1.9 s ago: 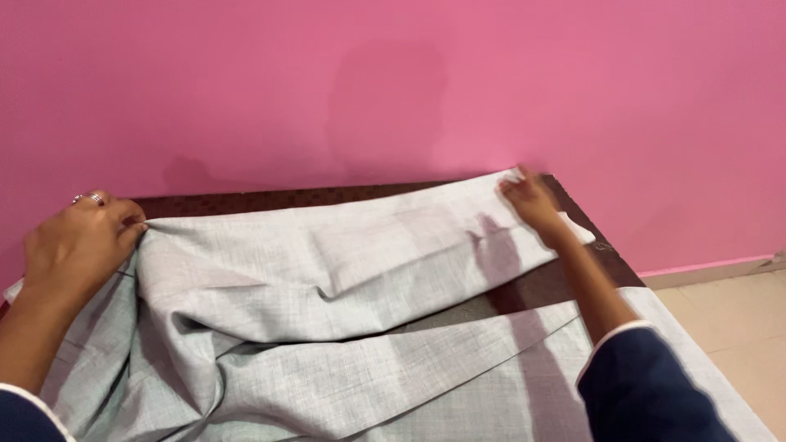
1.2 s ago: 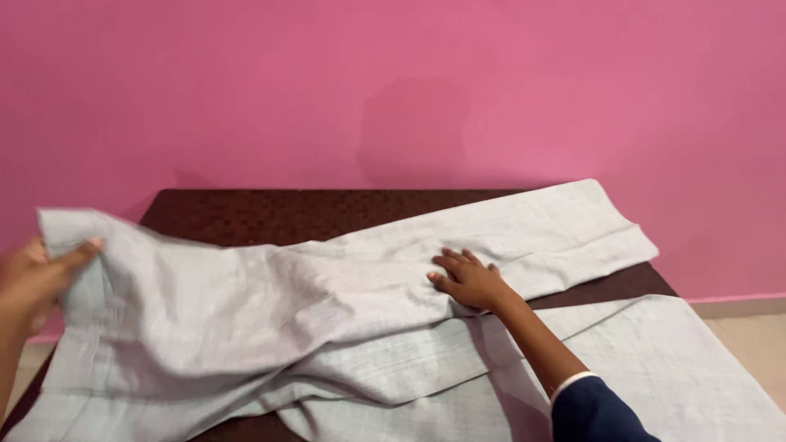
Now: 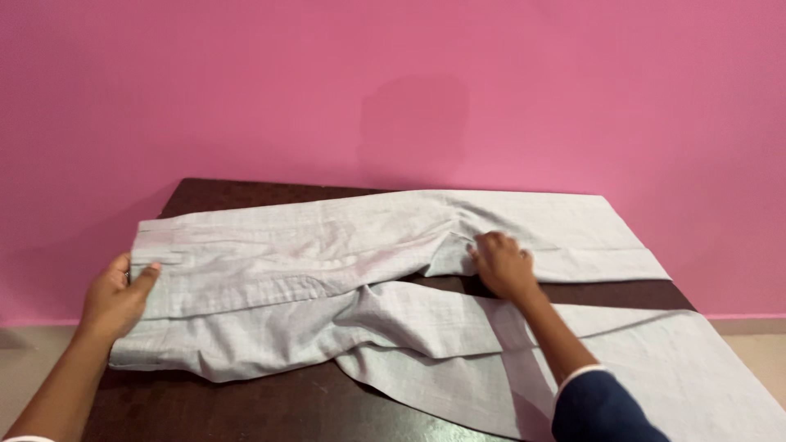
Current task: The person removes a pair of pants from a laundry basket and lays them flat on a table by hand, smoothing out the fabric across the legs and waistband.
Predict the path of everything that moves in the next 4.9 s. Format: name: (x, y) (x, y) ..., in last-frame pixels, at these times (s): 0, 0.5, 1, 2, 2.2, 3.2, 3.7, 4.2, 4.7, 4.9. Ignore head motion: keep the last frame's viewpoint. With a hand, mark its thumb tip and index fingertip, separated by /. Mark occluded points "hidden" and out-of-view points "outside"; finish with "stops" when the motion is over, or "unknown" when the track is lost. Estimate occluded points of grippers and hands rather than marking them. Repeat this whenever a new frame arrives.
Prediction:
light grey pants: (405, 289) (415, 295) (427, 277) (423, 282) (428, 282) (420, 304) (417, 297) (412, 269) (422, 280) (420, 284)
left hand: (160, 264)/(156, 262) (169, 271)/(143, 266) (164, 345)/(156, 327) (183, 360)/(147, 311) (165, 332)/(159, 334) (133, 368)/(125, 362) (160, 340)/(130, 334) (167, 404)/(154, 378) (132, 331)/(145, 339) (125, 301)/(135, 321)
right hand: (472, 255)/(480, 237) (502, 288)/(507, 275) (448, 300)/(456, 273) (397, 353)/(398, 326) (409, 337)/(403, 328) (436, 306)/(439, 319) (338, 277)/(342, 269) (321, 257)/(328, 235) (376, 342)/(386, 319) (431, 316)/(425, 315)

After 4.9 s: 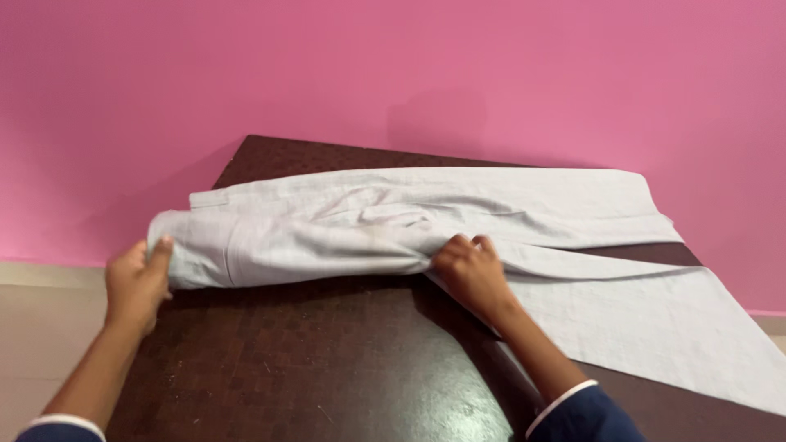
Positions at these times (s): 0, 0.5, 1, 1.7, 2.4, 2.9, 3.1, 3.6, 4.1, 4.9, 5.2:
light grey pants: (436, 233) (432, 239) (423, 252) (424, 251) (431, 257) (425, 252) (429, 254) (435, 244) (443, 245) (442, 247) (436, 232)
left hand: (168, 240)/(175, 260) (204, 229)/(195, 206) (165, 251)/(148, 267) (293, 242)/(272, 222) (293, 237)/(278, 218) (319, 233)/(299, 210) (318, 230)/(301, 229) (295, 310)/(310, 276) (278, 281)/(281, 278) (217, 296)/(211, 291) (214, 325)/(216, 334)
right hand: (445, 262)/(440, 261) (455, 272)/(455, 275) (464, 267)/(470, 268) (469, 304)/(479, 259) (484, 340)/(490, 311) (454, 267)/(467, 240) (450, 258)/(462, 233) (482, 233)/(488, 227) (407, 300)/(383, 272) (322, 226)/(326, 216) (332, 218)/(338, 199)

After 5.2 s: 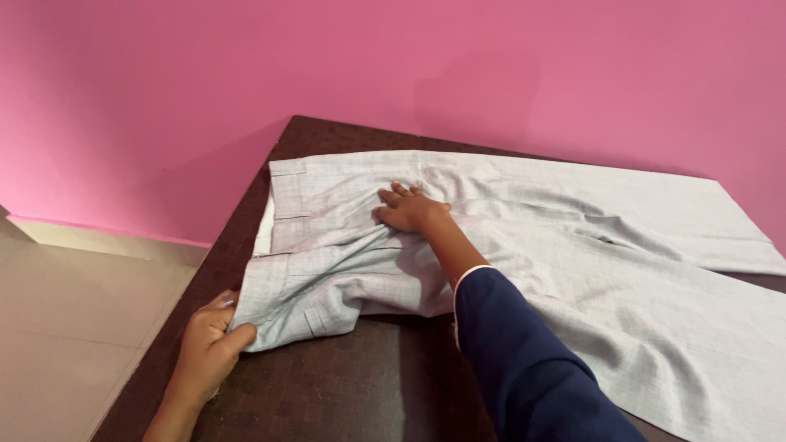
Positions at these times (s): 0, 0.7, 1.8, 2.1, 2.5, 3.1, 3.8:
light grey pants: (497, 239) (522, 253) (519, 272) (521, 275) (515, 273) (507, 258) (511, 252)
left hand: (248, 331)/(250, 340) (248, 300)/(261, 272) (229, 290)/(234, 299) (247, 255)/(229, 257) (261, 241)/(264, 237) (252, 318)/(246, 294) (226, 241)/(235, 232)
right hand: (377, 214)/(383, 192) (362, 286)/(361, 235) (476, 318)/(473, 306) (491, 326)/(498, 317) (508, 279)/(507, 271) (516, 311)/(521, 299) (605, 226)/(599, 229)

